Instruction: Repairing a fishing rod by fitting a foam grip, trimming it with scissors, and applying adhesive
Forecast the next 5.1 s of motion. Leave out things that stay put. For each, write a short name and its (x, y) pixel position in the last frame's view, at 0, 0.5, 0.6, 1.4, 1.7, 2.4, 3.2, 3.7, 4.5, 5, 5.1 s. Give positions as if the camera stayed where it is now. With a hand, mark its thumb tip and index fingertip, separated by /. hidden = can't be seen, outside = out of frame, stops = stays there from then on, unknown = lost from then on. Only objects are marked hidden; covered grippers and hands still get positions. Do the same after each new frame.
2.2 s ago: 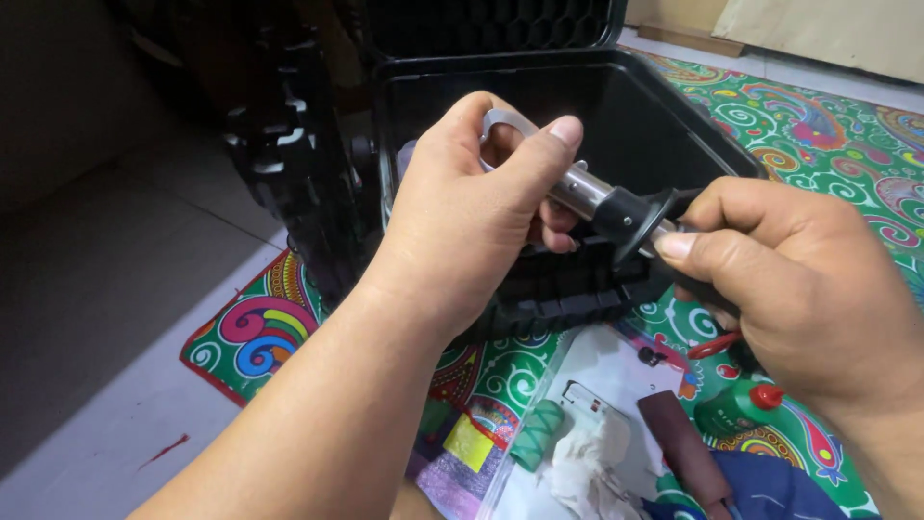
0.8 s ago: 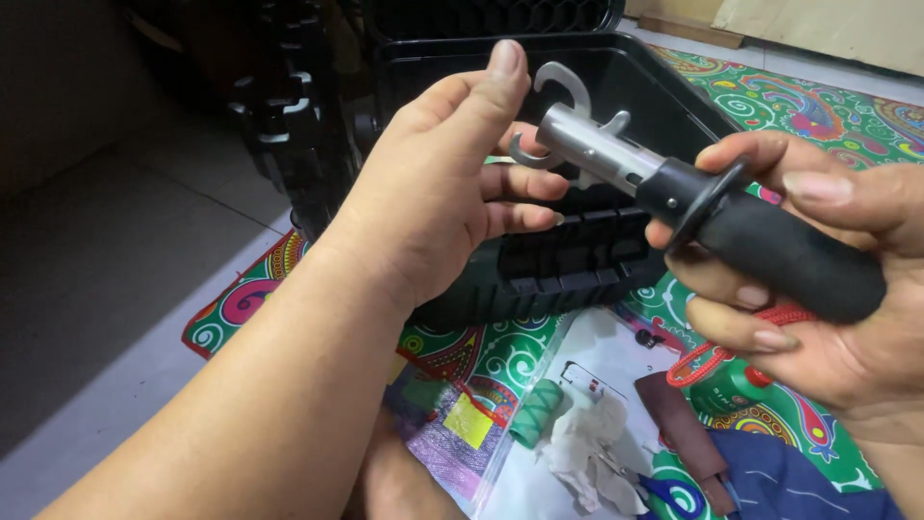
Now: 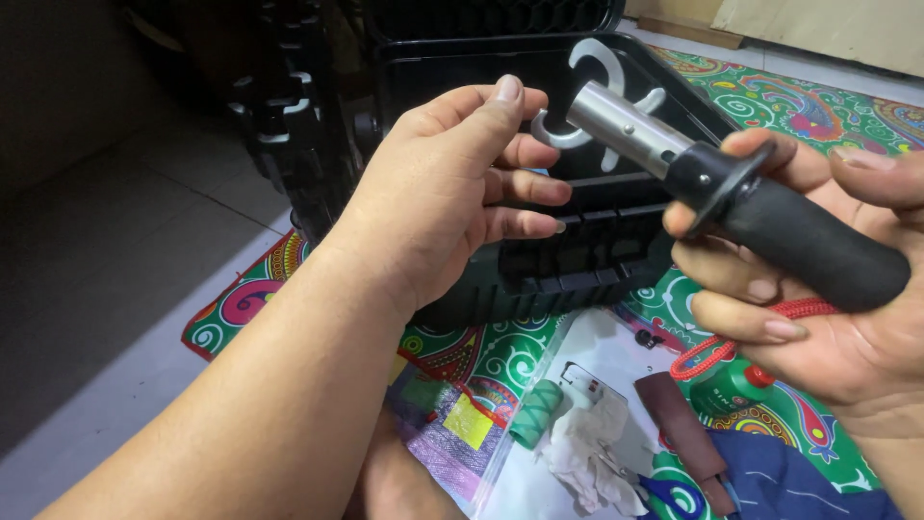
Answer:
metal fish lip gripper with black handle and red cord: (722, 191) (679, 186) (668, 181) (701, 231) (671, 241) (849, 229) (785, 290) stops
left hand: (502, 86)/(545, 101) (543, 106)/(572, 133) (534, 95)/(568, 127) (554, 83)/(598, 124) (567, 127)/(616, 163) (558, 186)/(557, 158) (562, 209)/(565, 176) (574, 216)/(579, 182) (579, 214)/(582, 185) stops
right hand: (849, 162)/(742, 149) (828, 168)/(685, 139) (807, 186)/(675, 142) (778, 283)/(697, 192) (681, 337)/(680, 212) (858, 258)/(850, 227) (822, 339)/(843, 379) (885, 291)/(892, 274) (843, 331)/(825, 328) (836, 345)/(827, 352) (841, 352)/(828, 352)

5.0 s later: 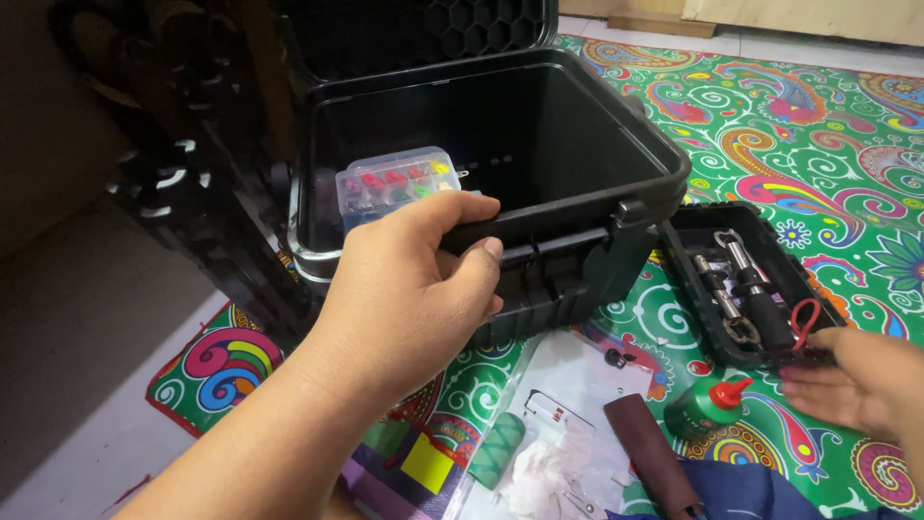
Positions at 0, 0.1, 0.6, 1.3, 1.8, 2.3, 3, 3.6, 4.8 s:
metal fish lip gripper with black handle and red cord: (754, 290) (754, 290) (849, 222) (567, 96) (434, 150) (426, 172) (414, 183) (408, 169) (408, 169)
black plastic tray: (748, 283) (750, 285) (831, 212) (557, 91) (419, 140) (403, 162) (383, 172) (372, 156) (392, 163)
green bottle with red nozzle: (703, 409) (703, 409) (703, 409) (703, 409) (703, 409) (703, 409) (703, 409) (703, 409) (783, 415)
left hand: (484, 254)/(495, 216) (485, 254)/(494, 217) (472, 247)/(491, 215) (328, 204)/(363, 187) (319, 199)/(336, 188) (338, 225)/(341, 206) (379, 243)/(359, 233) (432, 266)/(424, 194) (503, 492)/(502, 462)
right hand: (816, 343)/(808, 350) (823, 350)/(810, 349) (905, 312)/(877, 315) (710, 149)/(692, 158) (559, 177)/(542, 191) (526, 183)/(533, 205) (530, 219)/(558, 246) (790, 336)/(775, 354) (759, 448)/(739, 391)

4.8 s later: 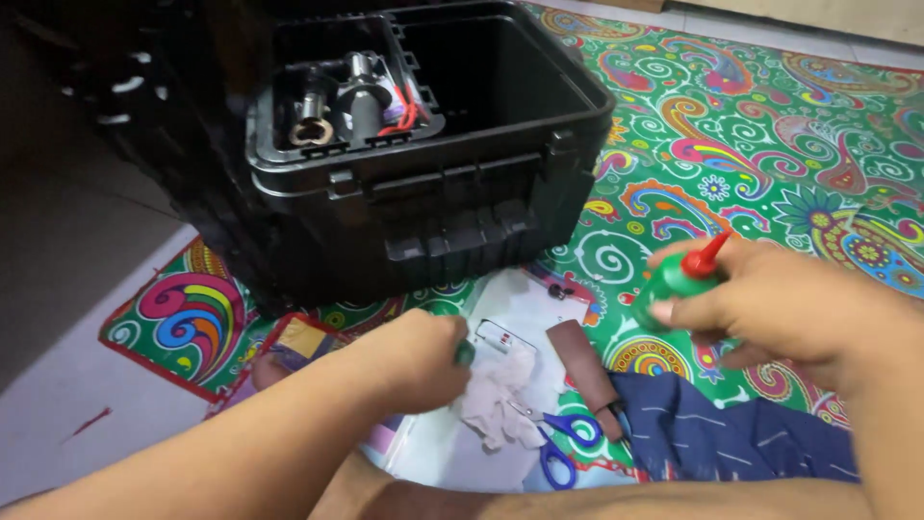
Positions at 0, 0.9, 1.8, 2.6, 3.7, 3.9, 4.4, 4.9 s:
green bottle with red nozzle: (676, 286) (646, 301) stops
crumpled white tissue: (498, 404) (498, 404) (498, 404) (498, 404) (507, 333) (522, 295) (544, 280) (555, 280)
green thread spool: (463, 352) hidden (437, 365) (437, 365) hidden hidden (452, 355) (452, 344)
left hand: (451, 374)/(452, 356) (551, 282)/(550, 288) (378, 258)/(395, 276) (464, 320)/(472, 309) (449, 347)/(471, 323) (454, 355)/(477, 320) (437, 336)/(440, 320) (443, 373)/(464, 316)
right hand: (658, 316)/(649, 279) (635, 332)/(649, 295) (665, 290)/(708, 234) (507, 364)/(516, 315) (535, 314)/(541, 309) (548, 280)/(560, 280) (549, 288)/(560, 266) (520, 327)/(511, 295)

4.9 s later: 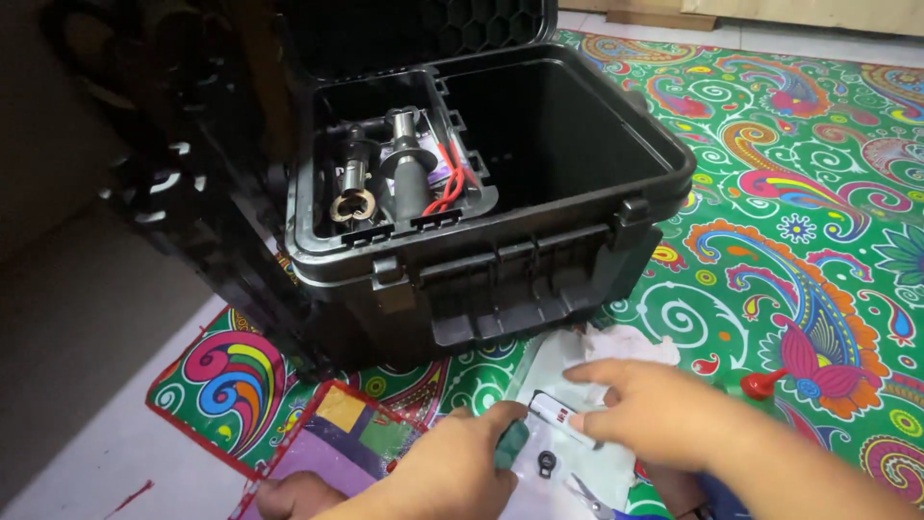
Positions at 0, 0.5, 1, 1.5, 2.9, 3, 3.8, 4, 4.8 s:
crumpled white tissue: (630, 350) (630, 350) (630, 350) (630, 350) (630, 350) (630, 350) (630, 350) (630, 350) (611, 350)
green thread spool: (510, 442) (498, 405) (501, 394) (530, 445) stops
small white and metal nail clipper: (560, 417) (550, 413) (575, 447) (616, 376) hidden hidden outside outside outside
left hand: (500, 480)/(521, 406) (485, 438)/(492, 376) (491, 425)/(496, 358) (492, 427)/(484, 365) unknown
right hand: (588, 429)/(574, 383) (568, 476)/(554, 436) (572, 466)/(572, 446) (629, 397)/(613, 359) unknown

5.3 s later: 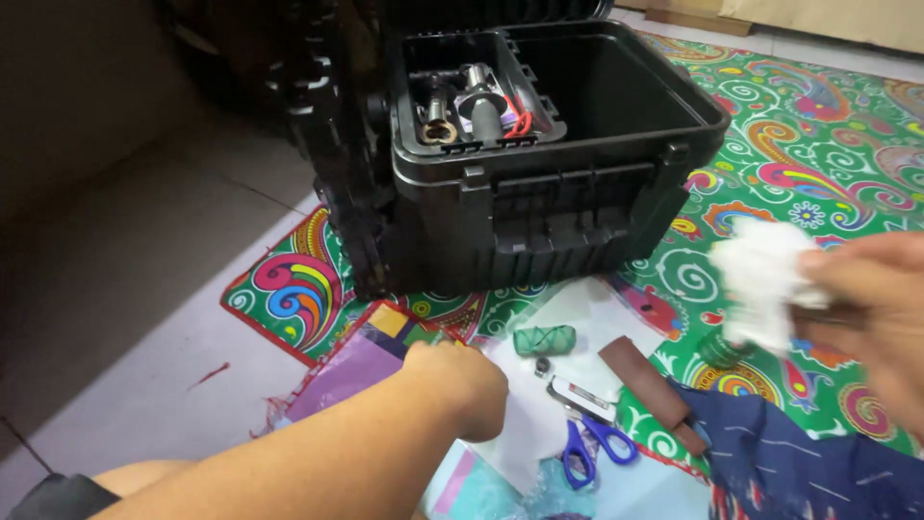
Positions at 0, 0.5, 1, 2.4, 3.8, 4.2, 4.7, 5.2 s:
green bottle with red nozzle: (722, 348) (722, 348) (722, 348) (722, 348) (650, 344) (658, 346) (667, 355) (666, 317)
crumpled white tissue: (764, 279) (802, 415) (677, 421) (679, 467) stops
left hand: (469, 417)/(467, 411) (492, 434)/(492, 418) (481, 410)/(480, 387) (433, 367)/(425, 363) (587, 248)/(598, 263) (585, 265)/(591, 278) (597, 279)/(598, 295) (651, 302)/(627, 301)
right hand: (818, 269)/(826, 264) (797, 383)/(744, 371) (682, 393)/(647, 376) (755, 348)/(768, 367) (623, 375)/(602, 330) (634, 376)/(606, 342) (627, 386)/(595, 336) (615, 353)/(627, 246)

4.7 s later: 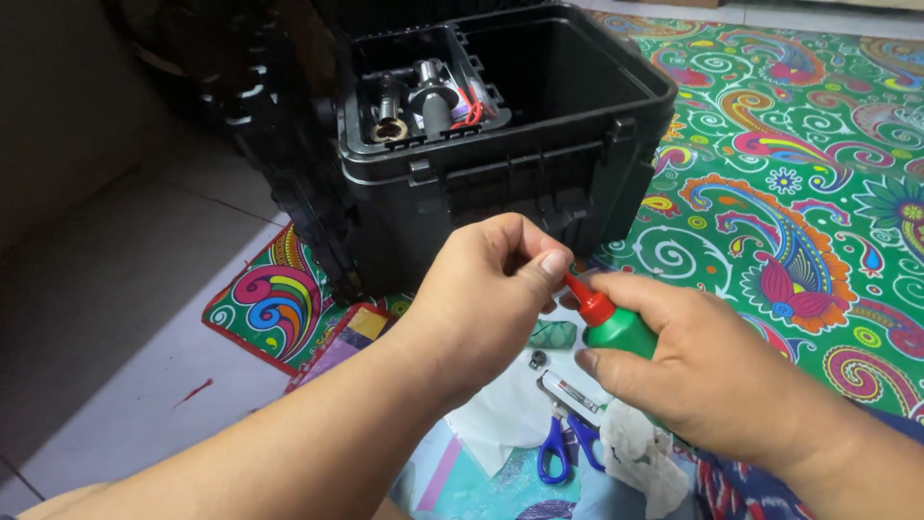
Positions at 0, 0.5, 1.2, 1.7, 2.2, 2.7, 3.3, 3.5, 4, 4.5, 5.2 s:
green bottle with red nozzle: (618, 331) (609, 295) outside hidden hidden hidden hidden hidden hidden outside outside
rolled brown sandpaper: hidden hidden hidden hidden hidden (627, 358) (641, 310) (663, 313) (581, 314) (424, 120) outside
left hand: (558, 262)/(559, 277) (605, 280)/(586, 281) outside outside outside (536, 348)/(534, 321) (539, 353)/(539, 328) (543, 352)/(541, 324) (573, 275)/(566, 280) (401, 84)/(391, 59) outside
right hand: (593, 366)/(565, 320) (579, 334)/(592, 229) (603, 378)/(590, 344) (617, 375)/(590, 341) (600, 341)/(611, 288) (635, 392)/(641, 339) (642, 338)/(649, 309) (664, 304)/(654, 280) (592, 314)/(575, 272) (531, 19)/(453, 80) unknown

